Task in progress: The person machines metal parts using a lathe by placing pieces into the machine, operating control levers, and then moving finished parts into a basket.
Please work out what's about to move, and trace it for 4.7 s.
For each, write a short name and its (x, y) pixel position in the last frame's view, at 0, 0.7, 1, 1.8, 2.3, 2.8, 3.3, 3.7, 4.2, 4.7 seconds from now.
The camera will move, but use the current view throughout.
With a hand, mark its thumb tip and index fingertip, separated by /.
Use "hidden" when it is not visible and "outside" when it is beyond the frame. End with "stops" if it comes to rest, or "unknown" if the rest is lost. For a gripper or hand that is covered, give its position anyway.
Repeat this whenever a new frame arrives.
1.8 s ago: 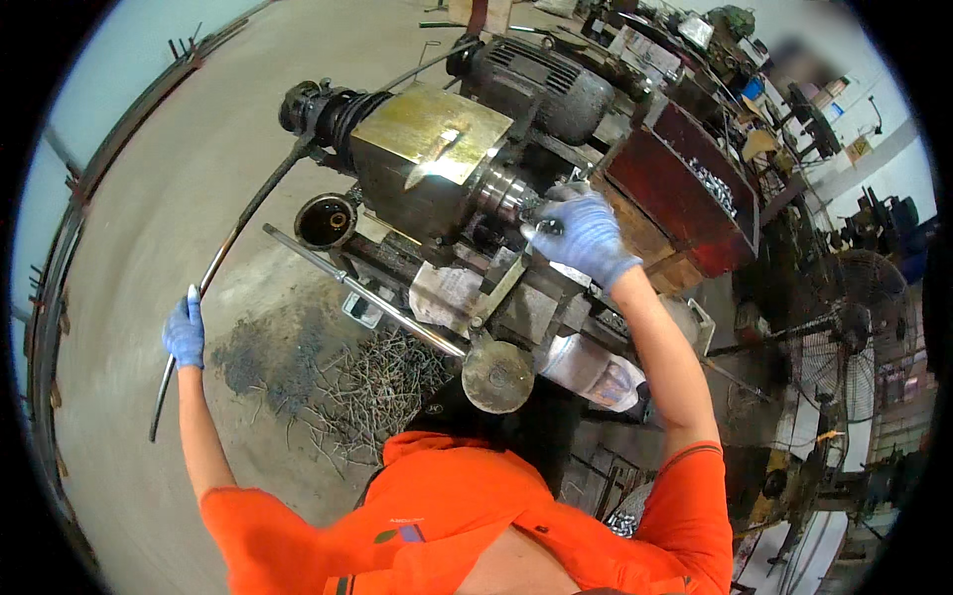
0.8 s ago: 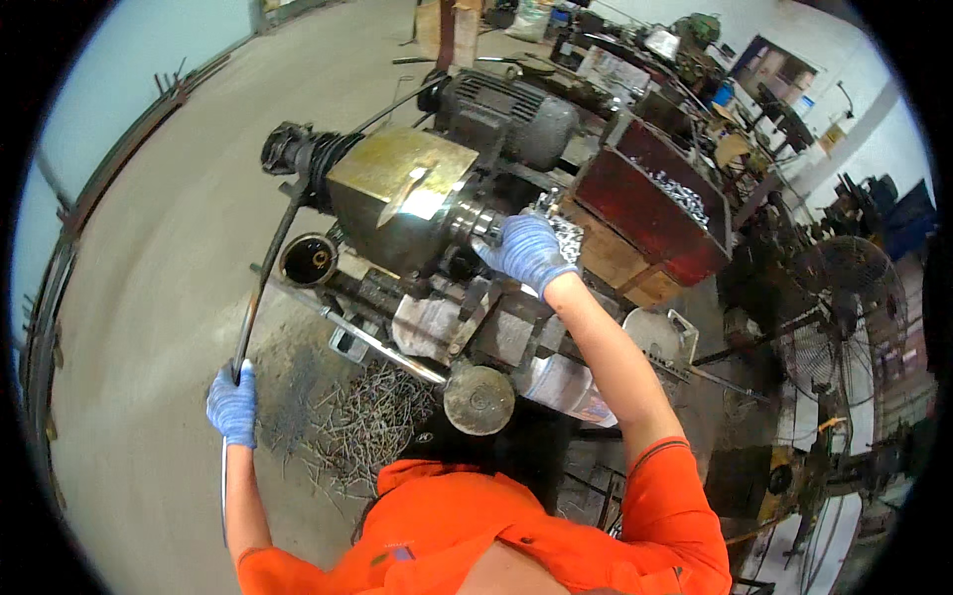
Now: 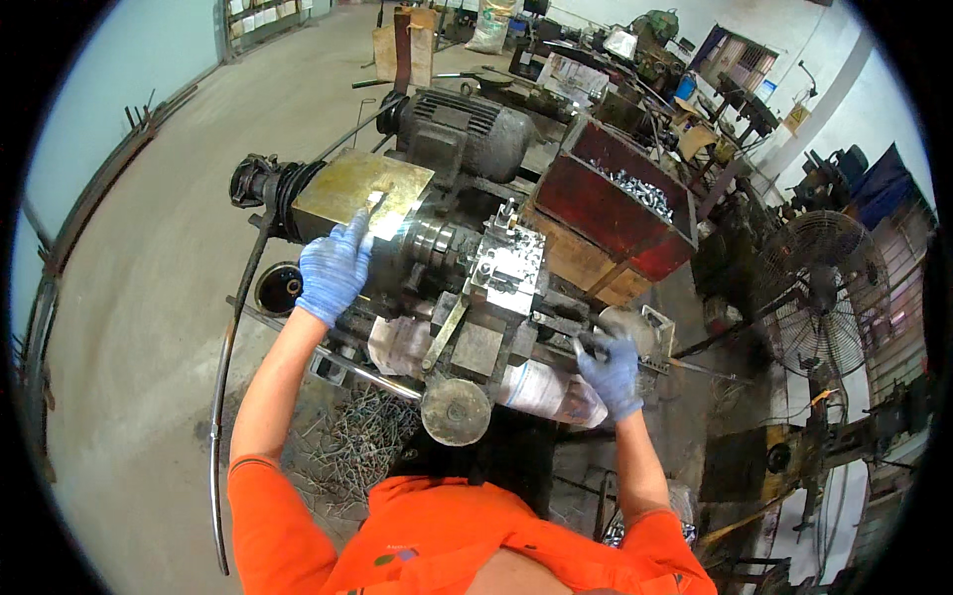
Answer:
wooden-handled brush: (368, 210) (437, 261) (455, 271) (365, 197) (370, 206) stops
small shiny metal part: hidden hidden hidden hidden hidden (611, 525) (632, 429) (564, 381) (539, 367) (475, 325)
left hand: (365, 239)/(355, 209) (435, 278)/(435, 258) (448, 290)/(445, 278) (329, 226)/(314, 202) (360, 323)/(353, 328) (363, 325)/(357, 326) (481, 333)/(479, 338) (551, 367)/(567, 382) (540, 356)/(544, 368) (430, 323)/(428, 326)
right hand: (578, 344)/(586, 335) (605, 400)/(608, 394) (612, 410)/(617, 404) (682, 463)/(684, 468) (634, 520)/(635, 524) (611, 522)/(619, 531) (625, 449)/(631, 437) (552, 416)/(559, 397) (525, 401)/(532, 384) (472, 359)/(482, 343)

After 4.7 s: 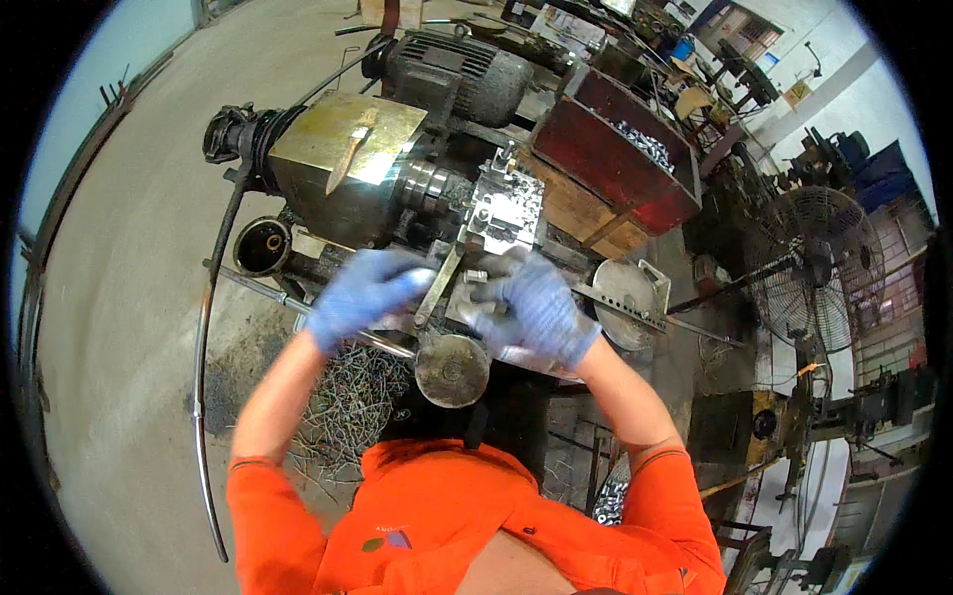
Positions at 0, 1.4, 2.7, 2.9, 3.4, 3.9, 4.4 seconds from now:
long curved clamp lever: (205, 300) (181, 291) stops
steel carriage feed lever: (704, 332) (704, 332) (704, 332) (704, 332) (715, 345) (676, 411) (667, 420)
small shiny metal part: (476, 277) (472, 197) (463, 196) (463, 196) (463, 196) (463, 196) hidden
left hand: (429, 274)/(425, 278) (167, 357)/(163, 361) (323, 326)/(315, 320) (296, 311)/(296, 309) (238, 283)/(236, 279) (301, 249)/(289, 250) (299, 250)/(287, 250)
right hand: (474, 314)/(485, 296) (445, 214)/(471, 203) (632, 298)/(638, 297) (658, 329)/(664, 327) (682, 343)/(695, 330) (688, 466)/(696, 467) (674, 493)/(679, 497)

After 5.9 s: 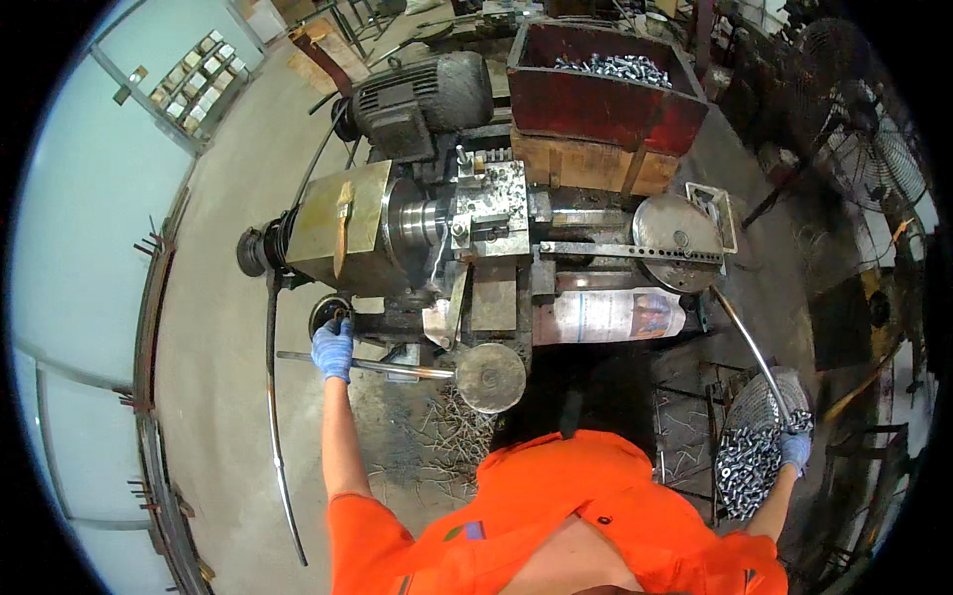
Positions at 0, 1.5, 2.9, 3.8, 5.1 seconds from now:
steel carriage feed lever: (752, 350) (752, 359) (749, 358) (747, 357) (766, 310)
left hand: (345, 320)/(339, 323) (344, 322)/(339, 322) (345, 321)/(338, 320) (425, 318)/(443, 320) (439, 426)/(430, 431)
right hand: (787, 433)/(796, 433) (781, 441)/(790, 445) (775, 449)/(784, 449) (774, 445)/(784, 448) (779, 316)/(789, 316)

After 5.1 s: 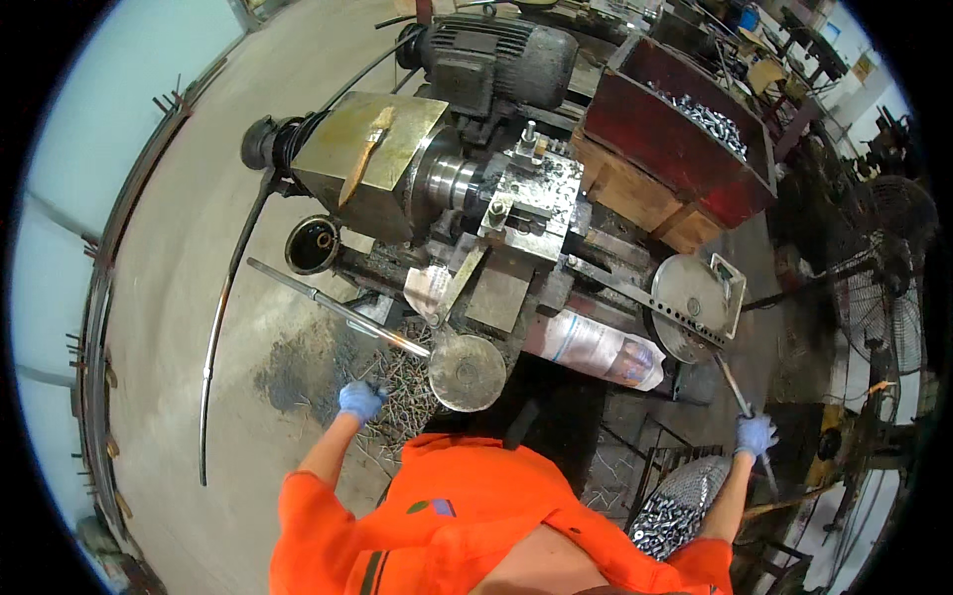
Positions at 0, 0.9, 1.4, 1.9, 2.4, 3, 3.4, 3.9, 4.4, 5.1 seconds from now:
long curved clamp lever: (223, 297) (223, 297) (223, 297) (223, 297) (263, 289) (258, 276) (269, 258) stops
wooden-handled brush: (366, 155) (366, 155) (366, 155) (366, 155) (366, 155) (366, 155) (365, 150) (292, 168) (467, 202) (349, 148)
steel carriage feed lever: (743, 408) (778, 337) stops
small shiny metal part: (482, 190) (482, 190) (482, 190) (482, 190) (477, 184) (557, 141) hidden hidden hidden hidden
left hand: (383, 388)/(373, 389) (377, 305)/(367, 308) (372, 315)/(365, 311) (284, 301)/(280, 295) (267, 333)/(251, 337) (268, 302)/(248, 285) (371, 184)/(348, 150) (293, 185)/(288, 173) (463, 218)/(461, 205) (341, 178)/(336, 159)
right hand: (746, 414)/(755, 418) (712, 403)/(717, 405) (715, 342)/(723, 340) (550, 215)/(560, 199) (448, 208)/(483, 195) (539, 147)/(570, 145) (629, 235)/(648, 211) (643, 354)/(650, 345) (648, 373)/(656, 363) (676, 395)/(687, 392)

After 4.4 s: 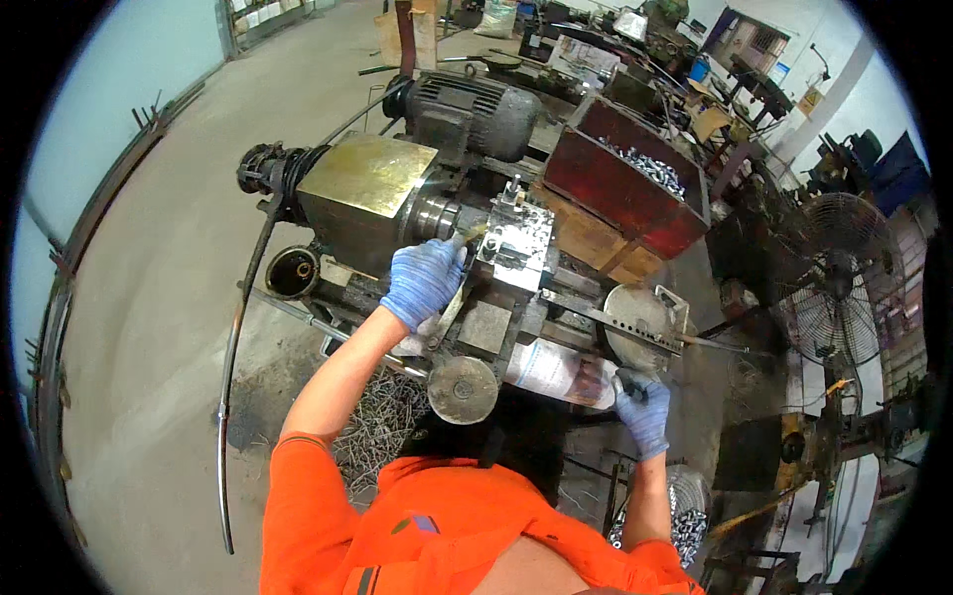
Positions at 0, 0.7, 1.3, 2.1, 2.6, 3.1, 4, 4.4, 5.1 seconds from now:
long curved clamp lever: (235, 327) (235, 327) (235, 327) (235, 327) (235, 327) (235, 327) (235, 327) (238, 307) (239, 316)
wooden-handled brush: (462, 239) (367, 180) stops
small shiny metal part: hidden hidden hidden hidden hidden (650, 502) (478, 227) (469, 226) (457, 233)
left hand: (460, 253)/(457, 242) (357, 207)/(352, 189) (367, 298)/(361, 301) (372, 298)/(369, 300) (370, 298)/(366, 302) (373, 300)/(368, 302) (207, 355)/(202, 356) (245, 373)/(232, 367) (239, 393)/(224, 391)
right hand: (616, 384)/(621, 375) (641, 402)/(651, 399) (672, 508)/(674, 515) (641, 507)/(649, 510) (627, 505)/(640, 511) (647, 500)/(655, 506) (472, 269)/(482, 242) (448, 252)/(470, 229) (433, 202)/(456, 218)

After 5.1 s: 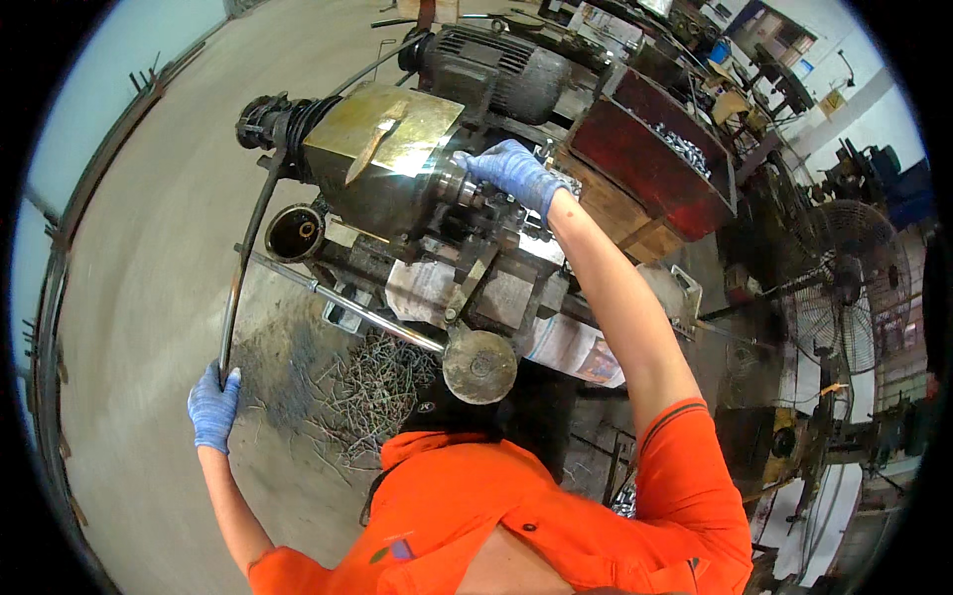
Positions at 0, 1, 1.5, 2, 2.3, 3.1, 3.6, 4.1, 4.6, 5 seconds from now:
long curved clamp lever: (234, 297) (206, 256) (224, 274) stops
steel carriage feed lever: (730, 335) (730, 335) (730, 335) (733, 340) (731, 352) (688, 426) stops
lathe tool carriage: (549, 214) (549, 214) (549, 214) (535, 210) (531, 208) stops
left hand: (236, 369)/(220, 367) (185, 324)/(178, 319) (336, 310)/(331, 302) (275, 299)/(272, 295) (262, 265)/(261, 275) (278, 251)/(283, 265) stops
right hand: (455, 162)/(477, 180) (599, 225)/(605, 213) (698, 361)/(702, 360) (708, 344)/(726, 329) (711, 352)/(725, 345) (690, 501)/(696, 506) (687, 502)/(693, 505) (686, 500)/(692, 505) stops

